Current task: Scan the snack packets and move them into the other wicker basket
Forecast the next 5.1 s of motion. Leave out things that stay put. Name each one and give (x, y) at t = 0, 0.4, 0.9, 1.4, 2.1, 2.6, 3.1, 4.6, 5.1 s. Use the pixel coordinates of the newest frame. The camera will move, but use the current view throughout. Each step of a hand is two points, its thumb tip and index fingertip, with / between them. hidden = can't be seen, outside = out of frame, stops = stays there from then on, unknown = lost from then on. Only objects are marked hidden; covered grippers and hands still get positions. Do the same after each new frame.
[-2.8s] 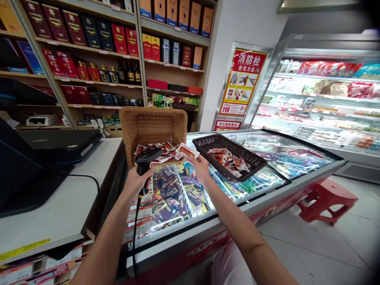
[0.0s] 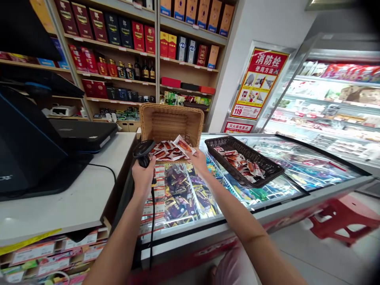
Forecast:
black handheld barcode scanner: (159, 159) (174, 162) (178, 163) (178, 163) (125, 152) (135, 152) (171, 161) (118, 152) (130, 152)
red and white snack packet: (183, 146) (208, 153) (207, 155) (208, 155) hidden hidden hidden hidden hidden
red and white snack packet: hidden hidden hidden hidden hidden (165, 143) (201, 156) hidden hidden
right hand: (184, 150)/(186, 151) (210, 155)/(210, 158) (209, 157)/(210, 159) (211, 155)/(212, 159) (177, 146)/(177, 147) (167, 146)/(167, 143) (203, 160)/(205, 159) (200, 153)/(199, 151) (154, 164)/(153, 161)

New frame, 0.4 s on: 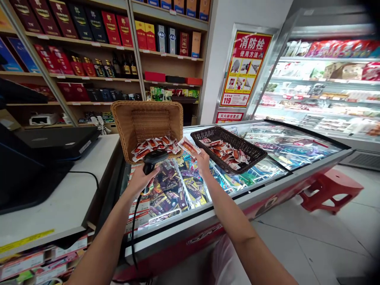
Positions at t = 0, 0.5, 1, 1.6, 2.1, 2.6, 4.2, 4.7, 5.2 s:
black handheld barcode scanner: (153, 161) (157, 161) (157, 161) (98, 157) (111, 156) (149, 160) (89, 158) (106, 156) (131, 155)
red and white snack packet: hidden hidden hidden hidden (148, 142) (184, 151) hidden hidden hidden
left hand: (163, 170)/(153, 172) (166, 173)/(156, 175) (166, 172)/(155, 174) (113, 156)/(109, 162) (124, 158)/(123, 160) (161, 168)/(151, 170) (108, 155)/(103, 162) (117, 158)/(119, 159) (143, 160)/(138, 165)
right hand: (191, 150)/(193, 152) (190, 151)/(193, 153) (192, 149)/(194, 153) (160, 144)/(160, 144) (150, 145)/(151, 141) (186, 155)/(188, 153) (183, 148)/(183, 146) (139, 164)/(137, 162) (173, 159)/(169, 160)

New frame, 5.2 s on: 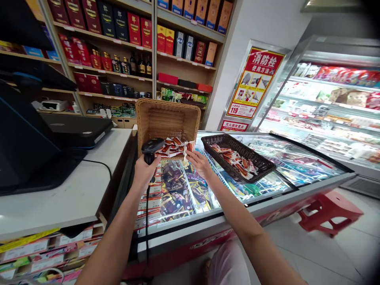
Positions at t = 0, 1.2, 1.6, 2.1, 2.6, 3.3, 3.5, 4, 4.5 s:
black handheld barcode scanner: (151, 150) (171, 158) (170, 157) (128, 147) (147, 152) (170, 159) (171, 158) (176, 161) (177, 161)
red and white snack packet: (189, 150) (194, 151) (197, 150) hidden hidden hidden hidden hidden hidden
left hand: (162, 157)/(155, 161) (180, 171)/(167, 171) (179, 169)/(166, 170) (142, 148)/(135, 154) unknown
right hand: (188, 160)/(183, 160) (198, 162)/(195, 164) (201, 159)/(197, 161) (211, 150)/(207, 146) (159, 145)/(162, 146) (213, 152)/(210, 155) (219, 152)/(215, 155) (216, 153)/(211, 155) (216, 153)/(211, 155)

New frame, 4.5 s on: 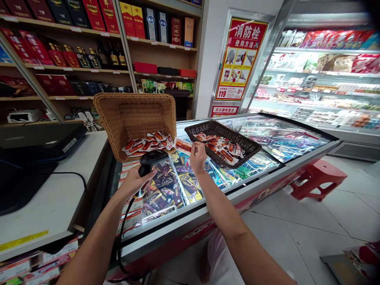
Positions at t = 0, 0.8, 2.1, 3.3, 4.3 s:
black handheld barcode scanner: (151, 161) (156, 162) (150, 158) (125, 158) (130, 156)
red and white snack packet: (183, 146) (184, 145) (175, 142) (160, 156) (171, 147)
left hand: (161, 174)/(151, 174) (166, 174)/(153, 176) (158, 169)/(149, 173) (149, 160)/(136, 164) (150, 162)/(138, 163)
right hand: (193, 145)/(191, 147) (192, 145)/(190, 148) (182, 148)/(186, 152) (167, 161)/(176, 158) (175, 149)/(184, 152)

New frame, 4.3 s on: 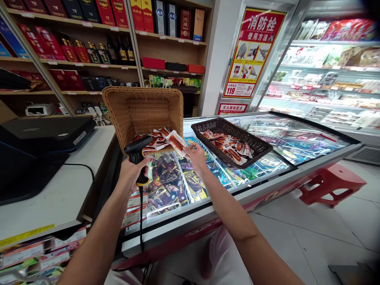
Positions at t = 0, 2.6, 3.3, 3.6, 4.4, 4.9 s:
black handheld barcode scanner: (137, 150) (139, 149) (157, 153) (156, 153) (124, 150) (106, 149)
left hand: (157, 157)/(145, 158) (149, 156)/(143, 161) (167, 165)/(155, 169) (165, 164)/(154, 168) unknown
right hand: (182, 145)/(191, 149) (189, 146)/(190, 143) (187, 147)/(185, 144) (190, 145)/(189, 142) (149, 141)/(147, 140) (146, 143)/(145, 141)

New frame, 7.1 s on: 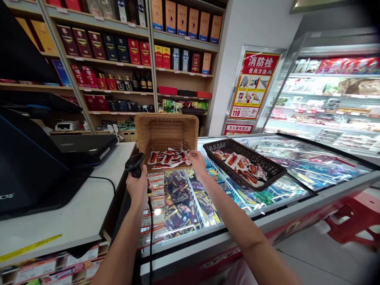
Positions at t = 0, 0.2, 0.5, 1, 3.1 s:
black handheld barcode scanner: (135, 165) hidden hidden hidden (149, 166)
red and white snack packet: (153, 158) (153, 158) (153, 159) (172, 151) hidden
right hand: (187, 154)/(189, 153) (158, 160)/(158, 160) (154, 162)/(157, 160) (178, 155)/(178, 158) (195, 162)/(195, 160)

